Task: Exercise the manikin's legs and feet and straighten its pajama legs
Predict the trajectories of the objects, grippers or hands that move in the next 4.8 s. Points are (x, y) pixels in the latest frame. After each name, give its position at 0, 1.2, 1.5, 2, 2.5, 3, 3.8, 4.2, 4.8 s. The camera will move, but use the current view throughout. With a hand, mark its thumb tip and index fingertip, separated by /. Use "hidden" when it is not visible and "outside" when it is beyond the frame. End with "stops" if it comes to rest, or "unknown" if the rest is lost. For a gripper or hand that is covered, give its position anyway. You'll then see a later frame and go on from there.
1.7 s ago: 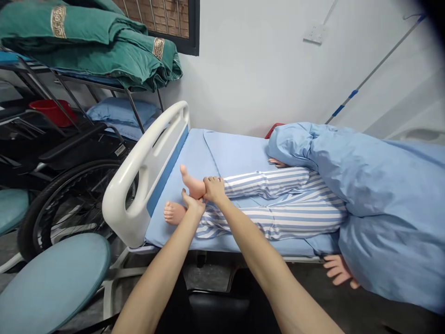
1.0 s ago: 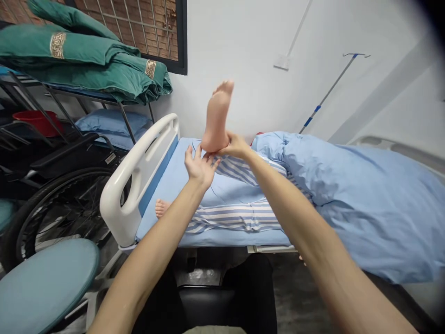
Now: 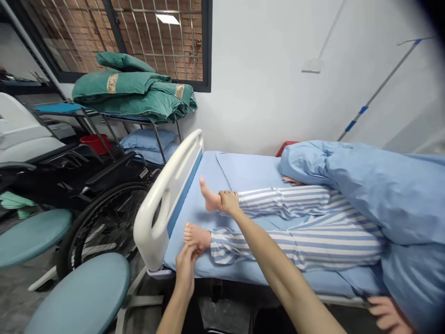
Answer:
manikin's right leg in striped pajamas: (268, 201) (275, 225) stops
manikin's left leg in striped pajamas: (282, 248) (287, 252) (294, 230) (335, 226) (278, 246) (280, 251) outside (293, 235) (270, 244)
left hand: (199, 242)/(199, 240) (204, 250)/(202, 242) (237, 226)/(232, 193) (293, 216)/(285, 175) (194, 247)/(202, 246) (193, 251)/(203, 249) (342, 186)/(373, 159) (194, 228)/(207, 219) (196, 250)/(203, 247)
right hand: (219, 205)/(221, 197) (208, 251)/(209, 231) (250, 197)/(243, 176) (278, 178)/(270, 147) (207, 252)/(209, 232) (208, 255)/(209, 234) (389, 143)/(346, 116) (212, 223)/(216, 206) (206, 251)/(209, 232)

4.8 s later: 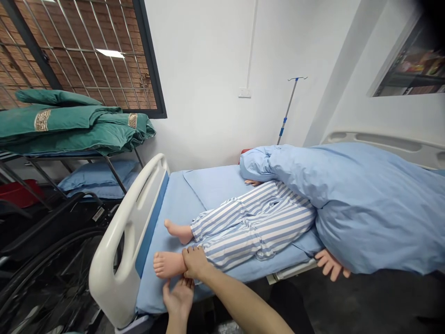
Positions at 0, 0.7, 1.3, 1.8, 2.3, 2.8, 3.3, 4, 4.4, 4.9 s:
manikin's right leg in striped pajamas: (224, 214) (224, 214) (224, 214) (224, 214) (224, 214) (224, 214) (245, 200) (271, 171) (271, 171) (244, 196)
manikin's left leg in striped pajamas: (242, 244) (286, 207) (258, 222) (241, 245) (240, 244) (235, 247) stops
left hand: (174, 280)/(180, 273) (204, 198)/(222, 176) (181, 224)/(195, 205) (174, 275)/(179, 272) (185, 277)/(185, 275) (209, 222)/(207, 219) (199, 226)/(200, 221) (230, 208)/(225, 204) (233, 205)/(227, 202) (200, 223)/(200, 216)
right hand: (185, 276)/(185, 254) (227, 167)/(221, 154) (195, 205)/(193, 183) (185, 273)/(182, 256) (184, 274)/(185, 253) (223, 223)/(224, 222) (235, 211)/(237, 210) (262, 177)/(262, 174) (262, 172)/(262, 171) (241, 201)/(242, 201)

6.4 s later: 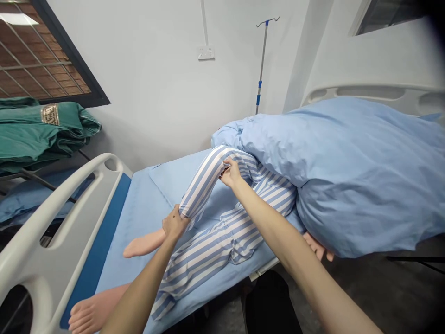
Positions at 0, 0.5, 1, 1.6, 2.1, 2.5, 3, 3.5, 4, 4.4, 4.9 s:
manikin's right leg in striped pajamas: (207, 176) (198, 211) (195, 197) (218, 166) (187, 201) (188, 208) (170, 252) stops
manikin's left leg in striped pajamas: (212, 250) (212, 250) (212, 250) (212, 250) (212, 250) (212, 250) (212, 250) (215, 248) (214, 239) (215, 228) (226, 211)
left hand: (186, 217)/(182, 212) (159, 247)/(163, 236) (169, 237)/(169, 231) (199, 207)/(193, 203) (157, 234)/(159, 225) (158, 241)/(162, 230) (183, 266)/(179, 246) (153, 291)/(164, 261) (146, 291)/(158, 261) (166, 272)/(169, 248) (200, 246)/(195, 230)

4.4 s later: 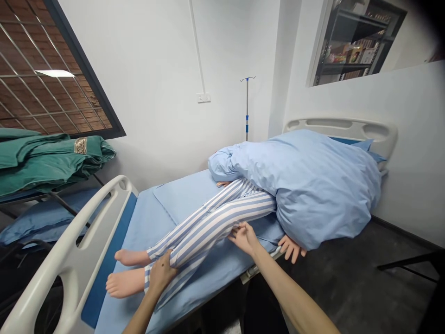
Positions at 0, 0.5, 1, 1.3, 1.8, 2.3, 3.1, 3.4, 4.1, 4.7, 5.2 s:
manikin's left leg in striped pajamas: (210, 229) (218, 215) (213, 217) (210, 224) (205, 249) (206, 250) (220, 222) (219, 221) (208, 244) (208, 248) (215, 229)
left hand: (171, 268)/(173, 249) (198, 245)/(194, 234) (191, 247)/(189, 233) (170, 258)/(172, 240) (155, 284)/(166, 264) (158, 287)/(167, 266) (198, 255)/(196, 243) (195, 255)/(194, 241) (157, 276)/(164, 257) (158, 285)/(166, 266) (179, 265)/(181, 251)
right hand: (240, 226)/(239, 225) (246, 205)/(242, 203) (246, 204)/(240, 203) (241, 214)/(239, 213) (233, 241)/(232, 237) (235, 241)/(234, 236) (252, 206)/(246, 202) (251, 206)/(246, 203) (235, 233)/(233, 230) (239, 236)/(238, 232) (251, 215)/(247, 215)

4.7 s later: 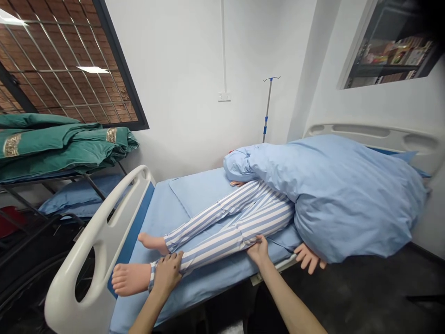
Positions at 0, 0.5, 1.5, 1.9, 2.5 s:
manikin's left leg in striped pajamas: (222, 243) (232, 226) (233, 228) (222, 239) (223, 248)
left hand: (175, 270)/(182, 254) (195, 255)/(197, 242) (199, 258)/(199, 243) (175, 267)/(182, 250) (177, 274)/(185, 258)
right hand: (254, 236)/(253, 233) (271, 216)/(267, 216) (271, 219)/(269, 218) (257, 233)/(256, 230) (252, 240)/(251, 239)

